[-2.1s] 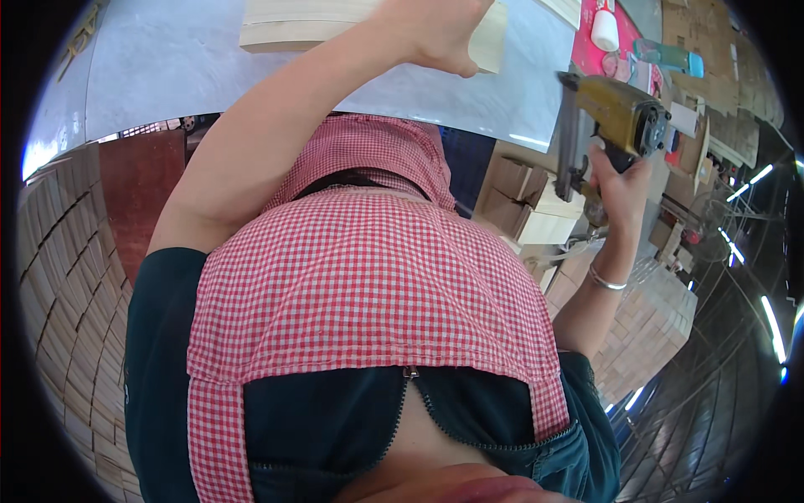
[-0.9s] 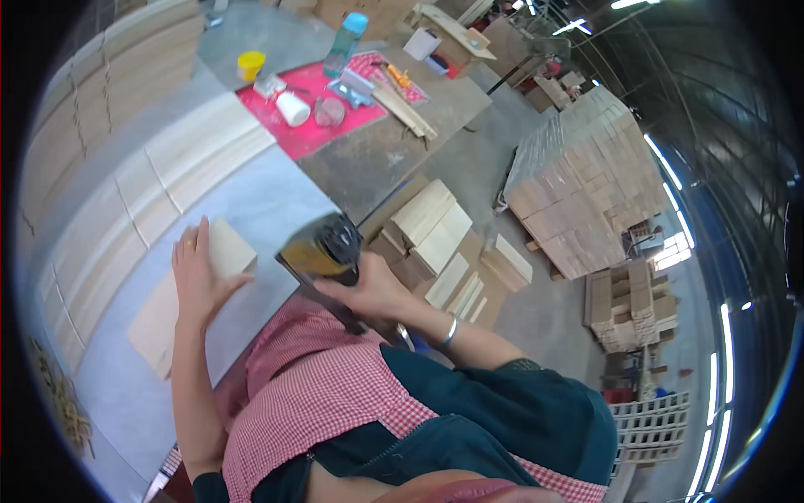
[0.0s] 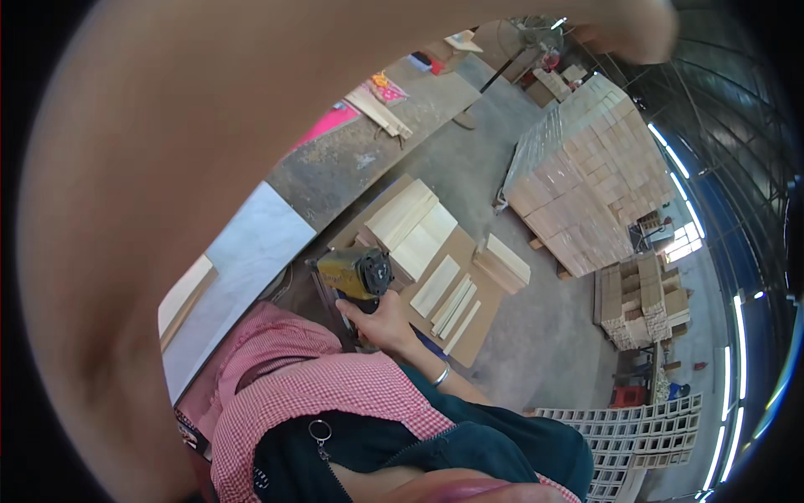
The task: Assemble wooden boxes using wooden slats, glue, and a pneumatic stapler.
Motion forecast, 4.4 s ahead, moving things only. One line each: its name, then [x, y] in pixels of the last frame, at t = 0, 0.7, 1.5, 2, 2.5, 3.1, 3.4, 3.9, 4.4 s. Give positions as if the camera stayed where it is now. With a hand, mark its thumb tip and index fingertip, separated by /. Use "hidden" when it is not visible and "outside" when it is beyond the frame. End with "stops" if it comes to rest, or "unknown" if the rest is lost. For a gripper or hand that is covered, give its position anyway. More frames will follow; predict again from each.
yellow pneumatic stapler: [352, 277] [326, 290] [312, 293] [318, 291] [316, 295] [307, 298] [311, 286] [263, 270] [239, 263]
wooden box with bottom panel: [183, 297] [183, 297] [183, 297] [183, 297] [183, 297] [183, 297] [183, 297] [136, 358] [157, 331]
left hand: [190, 215]/[228, 174] [415, 54]/[440, 60] [391, 94]/[417, 57] [478, 60]/[477, 57] [442, 101]/[458, 88] [233, 219]/[243, 191] [157, 302]/[159, 294] [132, 368]/[118, 356] [182, 358]/[150, 331]
right hand: [329, 313]/[335, 299] [319, 321]/[323, 303] [308, 321]/[309, 301] [311, 322]/[314, 302] [312, 325]/[314, 304] [304, 326]/[305, 307] [307, 317]/[310, 304] [269, 302]/[274, 287] [248, 291]/[256, 279]

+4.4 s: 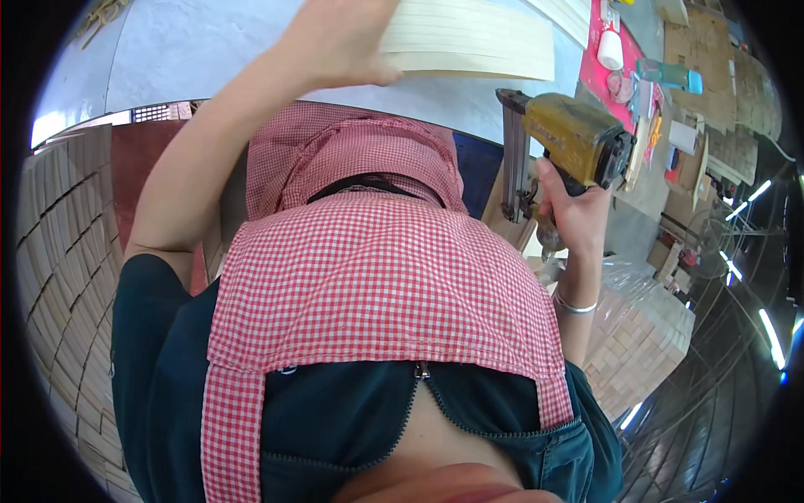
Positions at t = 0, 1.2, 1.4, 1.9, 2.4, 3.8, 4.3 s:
yellow pneumatic stapler: [565, 145] [545, 262] [534, 233] [552, 171] [573, 121] [571, 116] [557, 112]
wooden box with bottom panel: [433, 38] [455, 30] [459, 29] [459, 29] [452, 39] [459, 46] [450, 33]
left hand: [382, 72]/[380, 8] [737, 355]/[738, 348] [609, 169]/[617, 171] [420, 70]/outside [417, 62]/[413, 24] [422, 80]/[415, 35] [366, 74]/[371, 4]
right hand: [541, 164]/[548, 163] [519, 267]/[528, 256] [510, 246]/[520, 235] [525, 192]/[531, 183] [550, 137]/[556, 149] [547, 131]/[553, 136] [524, 137]/[540, 134]

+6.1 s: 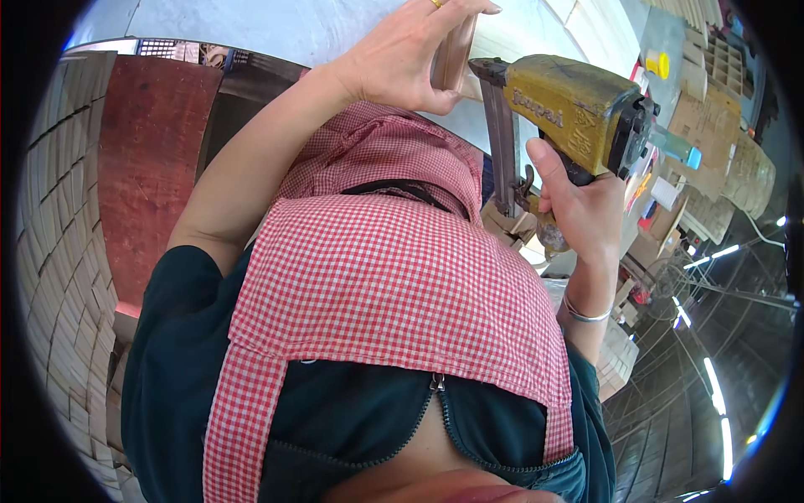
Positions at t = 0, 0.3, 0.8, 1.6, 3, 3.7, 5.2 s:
yellow pneumatic stapler: [565, 116] [567, 111] [617, 193] [594, 186] stops
wooden box with bottom panel: [496, 44] [497, 43] [537, 75] [488, 31] [409, 21] [406, 15] [339, 3]
left hand: [460, 90]/[498, 12] [455, 94]/[489, 11] [449, 87]/[498, 11] [407, 30]/outside outside/[280, 11] [482, 77]/[523, 8] [403, 118]/[402, 93]
right hand: [526, 153]/[548, 135] [532, 147]/[553, 130] [594, 201]/[601, 201] [580, 358]/[571, 359] [530, 14]/[515, 22] [520, 29]/[507, 37] [446, 62]/[444, 41]

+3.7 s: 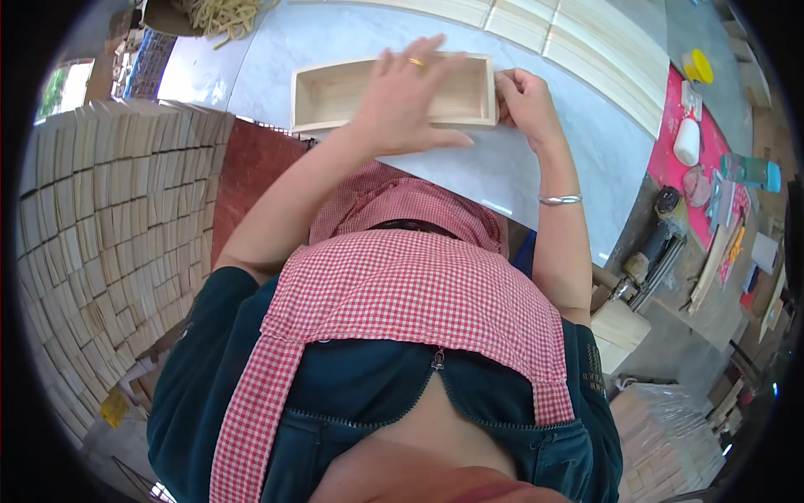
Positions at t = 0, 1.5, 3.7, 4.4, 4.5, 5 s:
wooden box with bottom panel: [392, 93] [340, 94] hidden hidden hidden hidden
folding wooden slat frame: hidden hidden [468, 8] [472, 37] [470, 27] [484, 34]
left hand: [462, 130]/[462, 54] [404, 176]/[397, 154] unknown
right hand: [495, 76]/[491, 88] [434, 124]/[432, 107] [520, 94]/[530, 74] [609, 122]/[612, 105] [621, 120]/[625, 103] [530, 121]/[527, 110]

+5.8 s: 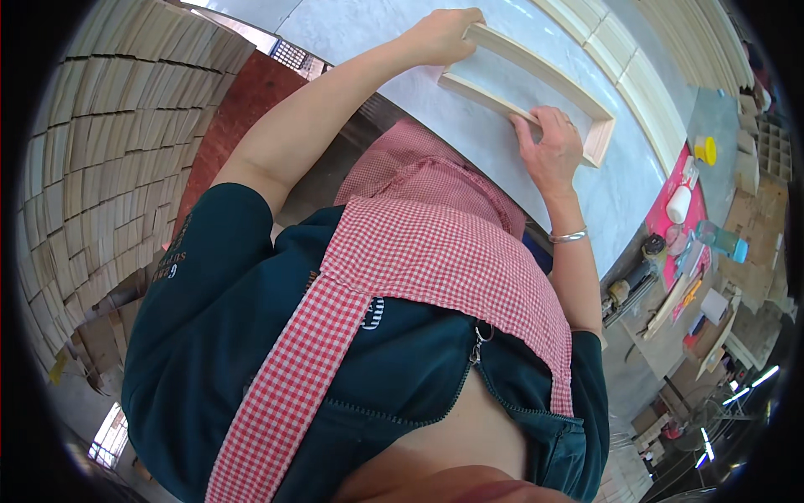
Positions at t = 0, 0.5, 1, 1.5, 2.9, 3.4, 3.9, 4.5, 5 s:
folding wooden slat frame: [528, 94] [527, 94] [527, 91] [510, 107] [534, 116] [524, 113] stops
tan rubber band: hidden hidden hidden hidden [508, 89] [512, 135] stops
left hand: [461, 44]/[478, 24] [446, 88]/[476, 22] [447, 93]/[470, 35] [452, 110]/[480, 53] [450, 97]/[479, 38] [431, 94]/[466, 34] [444, 77]/[452, 55] [441, 76]/[441, 79] [431, 81]/[437, 70]
right hand: [516, 117]/[531, 118] [480, 102]/[479, 80] [462, 99]/[449, 78] outside [466, 137]/[467, 140] [603, 184]/[618, 161] [587, 182]/[602, 158] [587, 183]/[602, 158] [590, 188]/[603, 172]

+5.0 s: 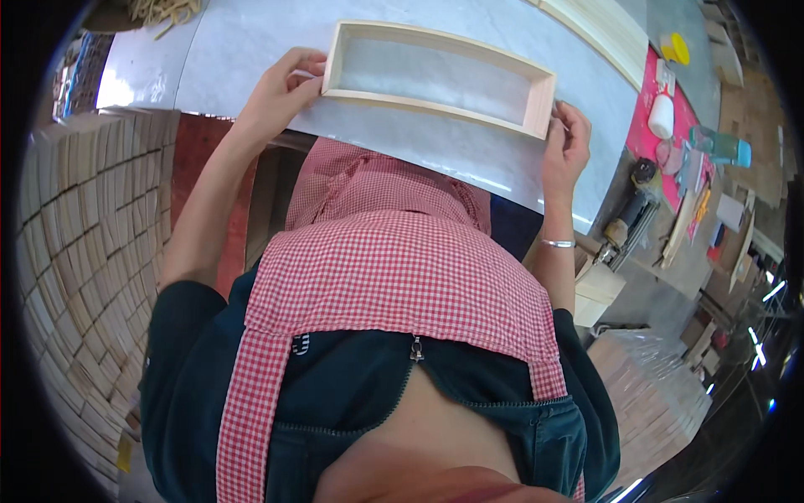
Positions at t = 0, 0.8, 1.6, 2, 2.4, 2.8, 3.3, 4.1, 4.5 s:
folding wooden slat frame: [440, 79] [452, 84] [458, 84] [458, 84] [457, 73] [461, 77] [460, 78] [445, 73] [453, 76]
white glue bottle with red nozzle: [661, 114] [661, 114] [668, 115] [673, 127] [481, 109] [433, 105] [440, 76] [495, 66] [552, 103]
left hand: [321, 89]/[325, 74] [328, 28]/[336, 45] [265, 51]/[275, 77] [351, 92]/[344, 59] [361, 87]/[355, 55] [366, 86]/[360, 56] [361, 89]/[360, 57] stops
right hand: [547, 130]/[557, 107] [583, 108]/[563, 108] [653, 111]/[666, 127] [669, 131]/[669, 130] [499, 116]/[527, 91] [443, 113]/[480, 75] [441, 84]/[481, 48] [493, 71]/[537, 51] [546, 105]/[586, 95]

